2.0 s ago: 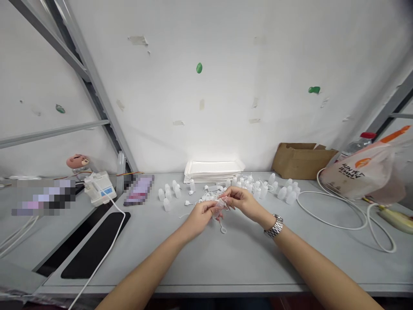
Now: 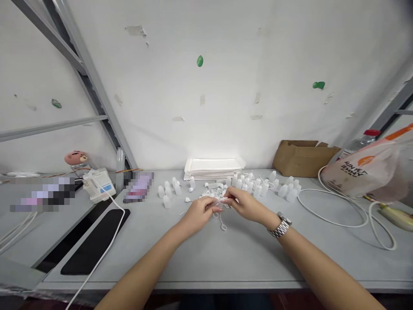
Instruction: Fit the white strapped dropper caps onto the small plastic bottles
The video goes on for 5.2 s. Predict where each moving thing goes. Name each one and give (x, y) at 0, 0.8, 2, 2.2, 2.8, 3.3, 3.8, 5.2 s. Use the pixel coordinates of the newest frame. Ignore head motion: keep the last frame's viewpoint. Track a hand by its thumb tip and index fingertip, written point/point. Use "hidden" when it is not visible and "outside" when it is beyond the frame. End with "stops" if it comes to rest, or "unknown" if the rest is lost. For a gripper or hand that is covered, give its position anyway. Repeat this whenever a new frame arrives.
white strapped dropper cap: (221, 201) (221, 200) (218, 192) (217, 192) (217, 192) (223, 197) stops
left hand: (219, 207)/(220, 210) (220, 206)/(222, 203) (220, 199)/(220, 198) (218, 198)/(219, 197) (218, 198)/(218, 196) (225, 205)/(225, 207) stops
right hand: (225, 199)/(227, 204) (221, 197)/(226, 206) (231, 185)/(227, 183) (231, 185)/(228, 182) (231, 183)/(229, 183) (231, 184)/(231, 185) (228, 188)/(228, 190) (225, 190)/(231, 199)

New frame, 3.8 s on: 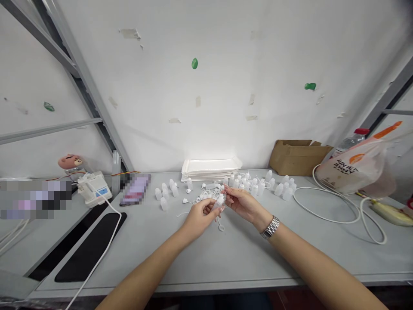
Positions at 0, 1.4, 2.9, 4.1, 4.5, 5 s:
small translucent plastic bottle: (218, 203) (217, 204) (216, 202) (197, 179) stops
white strapped dropper cap: (221, 198) (221, 200) (220, 198) (197, 175) stops
left hand: (223, 207)/(222, 210) (222, 207)/(220, 209) (221, 205)/(219, 204) (214, 208)/(209, 214) (205, 199)/(203, 203) (201, 199)/(202, 199)
right hand: (225, 188)/(225, 191) (221, 191)/(227, 199) (222, 189)/(223, 196) (207, 170)/(205, 170) (214, 186)/(210, 187) (220, 185)/(218, 177)

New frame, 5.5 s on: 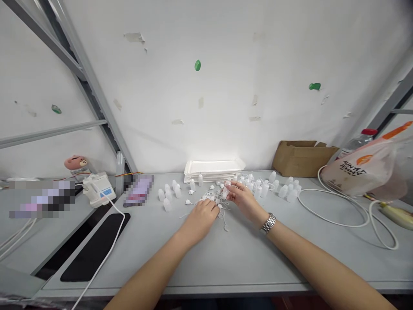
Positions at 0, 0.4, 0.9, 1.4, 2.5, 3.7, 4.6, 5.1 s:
small translucent plastic bottle: (227, 186) (229, 186) (230, 185) (224, 190) (214, 194) stops
left hand: (214, 213)/(217, 218) (214, 209)/(215, 213) (205, 191)/(202, 179) (208, 192)/(206, 179) (208, 190)/(209, 187) (208, 191)/(210, 188) (210, 191)/(212, 186) (210, 192)/(216, 190)
right hand: (227, 185)/(226, 184) (228, 185)/(230, 183) (228, 185)/(230, 184) (224, 190)/(223, 188) (217, 198)/(216, 198) (220, 195)/(218, 201) (218, 196)/(218, 202) (217, 198)/(217, 203)

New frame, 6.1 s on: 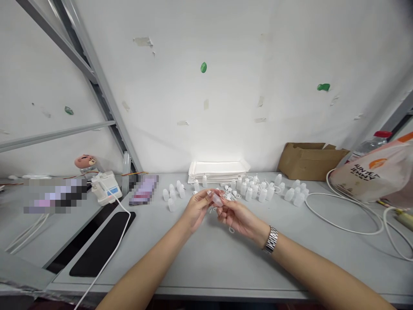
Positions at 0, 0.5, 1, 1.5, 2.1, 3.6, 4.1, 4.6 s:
small translucent plastic bottle: (217, 200) (216, 197) (217, 198) (216, 196) (218, 196) (198, 187) (210, 198) (212, 203)
left hand: (215, 192)/(220, 192) (207, 186)/(216, 187) (211, 190)/(214, 191) (210, 189)/(216, 188) (214, 190)/(217, 186) (203, 187)/(201, 181) (216, 198)/(217, 189) (219, 203)/(221, 193)
right hand: (221, 197)/(219, 203) (216, 201)/(218, 203) (217, 202)/(219, 205) (221, 198)/(220, 207) (226, 193)/(218, 203) (220, 210)/(223, 210) (226, 195)/(224, 193) (224, 199)/(219, 196)

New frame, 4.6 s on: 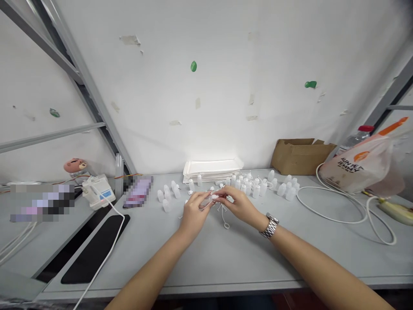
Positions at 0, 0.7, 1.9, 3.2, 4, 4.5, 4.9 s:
white strapped dropper cap: (214, 197) (215, 196) (208, 188) (213, 191) (217, 195) stops
right hand: (218, 197)/(213, 195) (218, 196)/(217, 196) (216, 195)/(212, 192) (227, 185)/(224, 188) (227, 183)/(230, 193) (225, 185)/(227, 196) (224, 186)/(227, 196)

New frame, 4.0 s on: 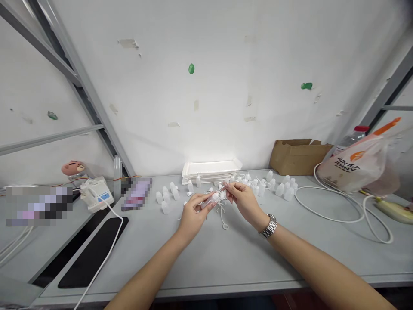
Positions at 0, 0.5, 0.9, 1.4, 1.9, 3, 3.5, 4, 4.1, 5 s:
small translucent plastic bottle: (209, 201) (210, 201) (209, 201) (209, 204) (209, 205) (210, 203) (201, 183) stops
white strapped dropper cap: (216, 196) (216, 197) (216, 198) (216, 199) (216, 201) (217, 199) (201, 176) (201, 180) stops
left hand: (215, 202)/(215, 192) (216, 203)/(216, 193) (216, 203)/(216, 193) (216, 206)/(216, 196) (215, 207)/(216, 197) (216, 205)/(217, 196) (183, 185)/(187, 179) (190, 187)/(191, 181) (194, 189)/(194, 183) (182, 204)/(189, 194)
right hand: (226, 184)/(229, 194) (223, 186)/(226, 197) (223, 187)/(226, 197) (221, 191)/(225, 200) (218, 192)/(225, 202) (220, 190)/(224, 196) (203, 172)/(204, 176) (209, 178)/(209, 176) (216, 184)/(213, 182) (223, 199)/(219, 200)

